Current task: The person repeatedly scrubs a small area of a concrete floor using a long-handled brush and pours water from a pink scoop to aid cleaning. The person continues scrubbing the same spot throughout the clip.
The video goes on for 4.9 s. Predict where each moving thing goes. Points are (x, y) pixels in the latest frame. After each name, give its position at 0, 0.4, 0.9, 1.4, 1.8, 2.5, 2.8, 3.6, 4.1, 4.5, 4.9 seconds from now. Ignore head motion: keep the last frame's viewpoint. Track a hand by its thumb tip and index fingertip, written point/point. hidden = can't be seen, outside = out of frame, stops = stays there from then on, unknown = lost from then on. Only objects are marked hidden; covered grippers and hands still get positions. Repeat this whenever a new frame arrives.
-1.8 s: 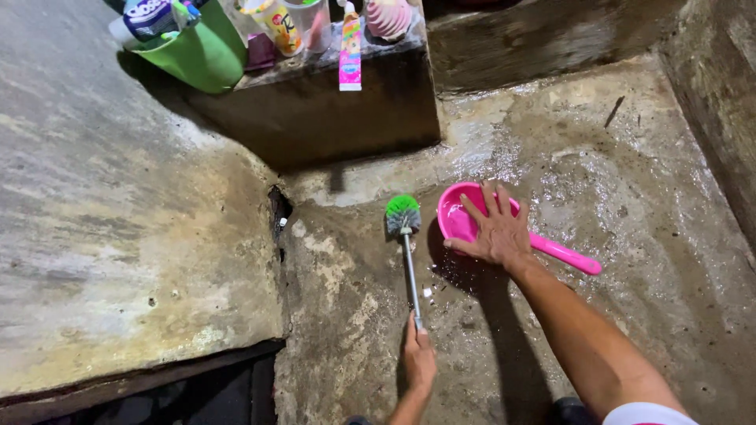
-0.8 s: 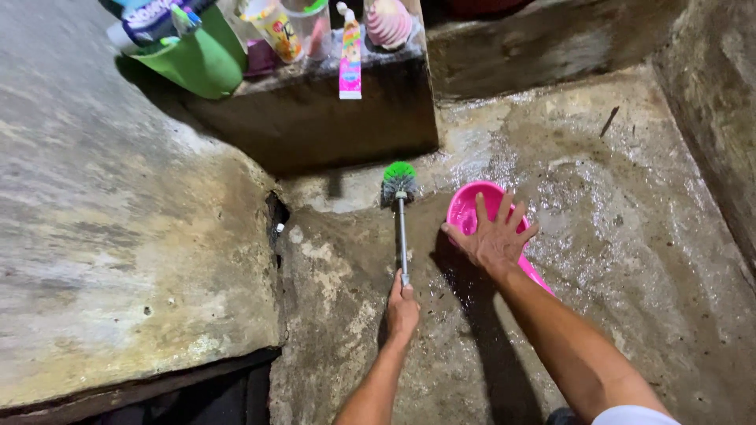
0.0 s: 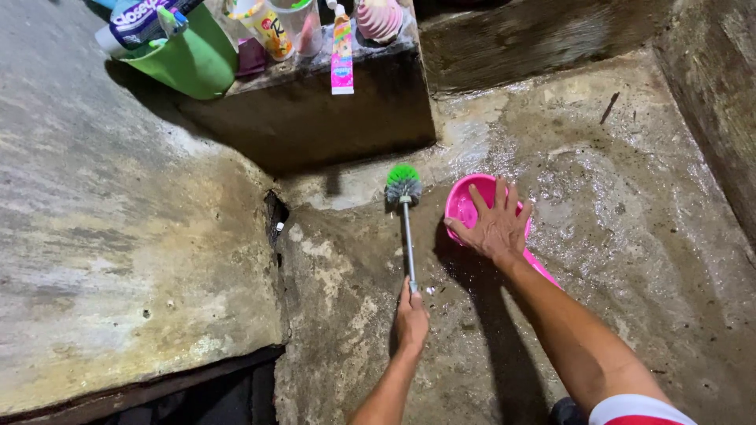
long-handled brush with green and gray bristles: (408, 228) (415, 256) (420, 267) (408, 234) (404, 243) (397, 243) (397, 247) (399, 270) (387, 242) (378, 234) (387, 262)
left hand: (414, 293)/(405, 278) (426, 323)/(418, 307) (431, 342)/(421, 325) (414, 297)/(405, 282) (411, 306)/(401, 292) (406, 305)/(398, 291) (405, 313)/(397, 295) (410, 340)/(399, 324) (396, 305)/(388, 290) (389, 292)/(379, 278) (401, 330)/(390, 312)

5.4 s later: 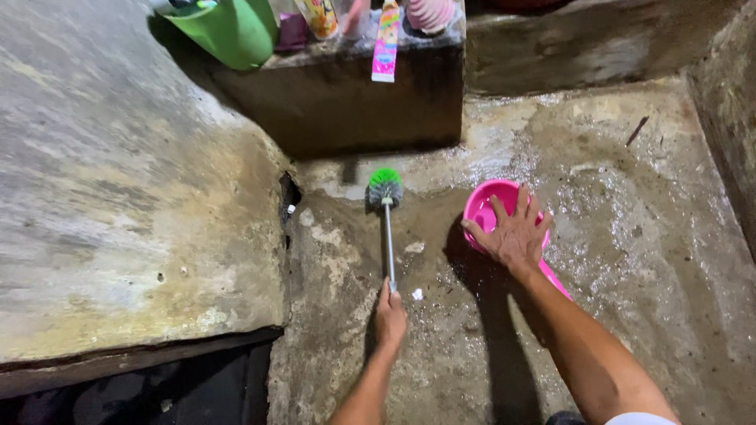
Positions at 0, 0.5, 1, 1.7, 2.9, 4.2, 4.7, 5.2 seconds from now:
long-handled brush with green and gray bristles: (389, 230) (395, 219) (406, 249) (412, 239) (420, 256) (425, 260) (425, 260) (422, 228)
left hand: (393, 292)/(384, 278) (398, 282)/(392, 266) (409, 315)/(400, 298) (416, 300)/(409, 287) (427, 324)/(418, 307) (434, 332)/(423, 313) (432, 330)/(422, 313) (427, 291)/(417, 277)

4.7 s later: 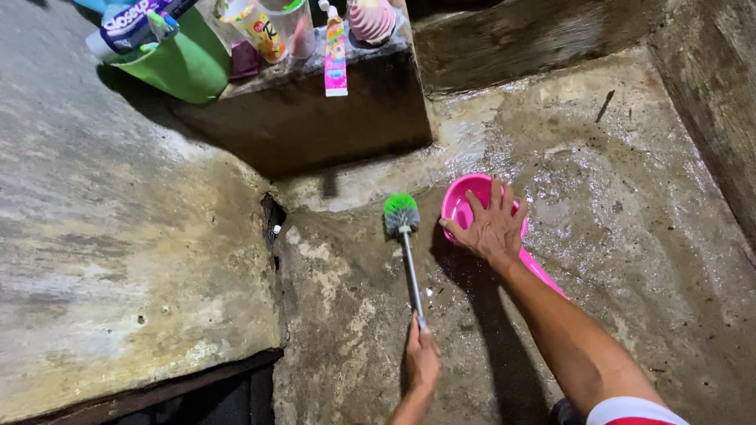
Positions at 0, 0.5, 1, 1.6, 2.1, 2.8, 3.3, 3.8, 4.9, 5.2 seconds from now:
long-handled brush with green and gray bristles: (410, 260) (403, 229) (402, 227) (408, 240) (419, 269) (420, 263) (419, 263) (413, 237) (414, 224) (422, 254)
left hand: (424, 329)/(414, 313) (414, 291)/(404, 277) (415, 289)/(403, 272) (422, 303)/(413, 288) (433, 341)/(423, 323) (434, 331)/(424, 316) (430, 335)/(418, 316) (423, 302)/(412, 287) (423, 292)/(416, 273) (432, 324)/(422, 307)
right hand: (445, 220)/(470, 190) (447, 220)/(470, 191) (447, 220)/(472, 190) (444, 219)/(468, 191) (446, 220)/(470, 190) (447, 220)/(470, 190) (446, 219)/(470, 190) (447, 219)/(470, 190) (487, 220)/(508, 213) (489, 232)/(487, 246)

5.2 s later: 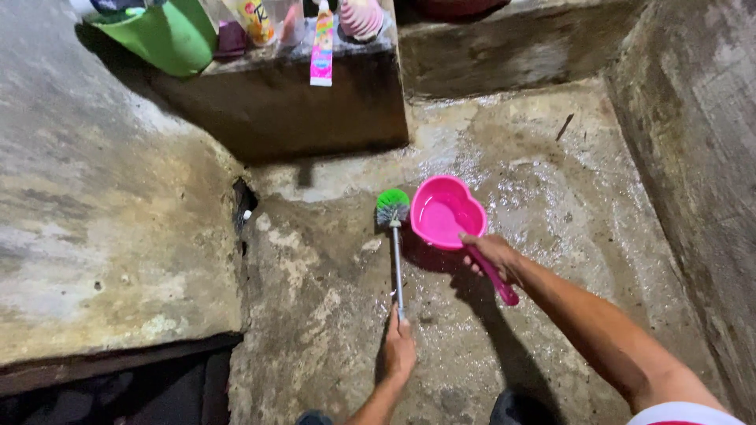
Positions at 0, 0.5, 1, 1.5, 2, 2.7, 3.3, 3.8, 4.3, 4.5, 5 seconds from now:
long-handled brush with green and gray bristles: (397, 253) (395, 202) (408, 250) (408, 266) (398, 236) (401, 238) (410, 229) (405, 231) (416, 253) (413, 226) (416, 246)
pink heart-shaped water scoop: (451, 218) (494, 181) (489, 174) (511, 201) (518, 218) stops
left hand: (403, 321)/(393, 304) (398, 262)/(387, 246) (416, 315)/(420, 308) (410, 341)/(400, 320) (399, 301)/(391, 285) (402, 303)/(394, 289) (412, 295)/(402, 278) (408, 294)/(400, 277) (418, 322)/(410, 306) (413, 289)/(404, 272) (419, 313)/(409, 297)
right hand: (462, 235)/(459, 249) (507, 212)/(511, 216) (499, 209)/(504, 213) (531, 218)/(531, 228) (529, 217)/(550, 209) (480, 228)/(498, 183) (480, 226)/(496, 190) stops

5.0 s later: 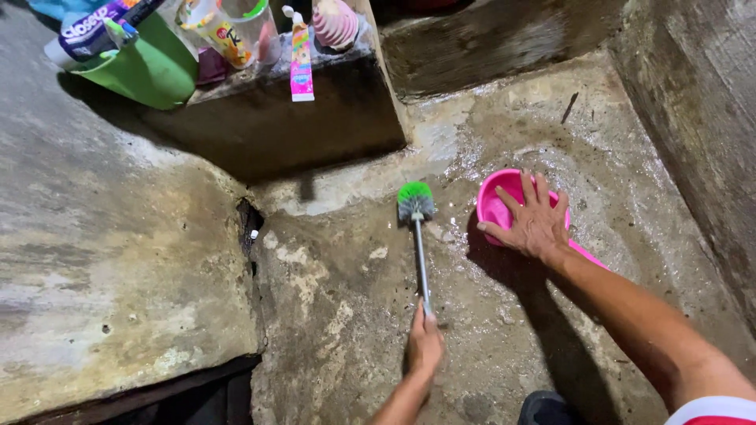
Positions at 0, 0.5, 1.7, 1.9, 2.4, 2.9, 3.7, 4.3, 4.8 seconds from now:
long-handled brush with green and gray bristles: (421, 248) (427, 262) (416, 251) (417, 263) (409, 252) (397, 220) (392, 241) (386, 231) (375, 215)
left hand: (429, 316)/(419, 300) (435, 337)/(424, 317) (425, 320)/(416, 304) (429, 335)/(418, 317) (418, 320)/(408, 304) (407, 288)/(402, 272) (404, 307)/(394, 292) (396, 295)/(385, 282) (382, 275)/(374, 262)

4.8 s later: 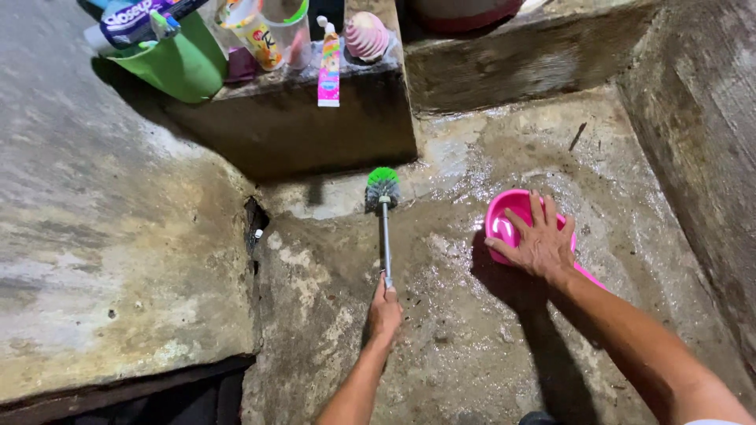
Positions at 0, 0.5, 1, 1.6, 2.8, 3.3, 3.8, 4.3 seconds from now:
long-handled brush with green and gray bristles: (385, 228) (389, 256) (396, 276) (391, 256) (395, 233) (397, 252) (400, 283) (389, 243)
left hand: (389, 288)/(381, 275) (393, 322)/(384, 307) (405, 350)/(394, 331) (396, 322)/(387, 309) (399, 296)/(391, 282) (405, 316)/(395, 301) (409, 355)/(401, 339) (394, 307)/(387, 293)

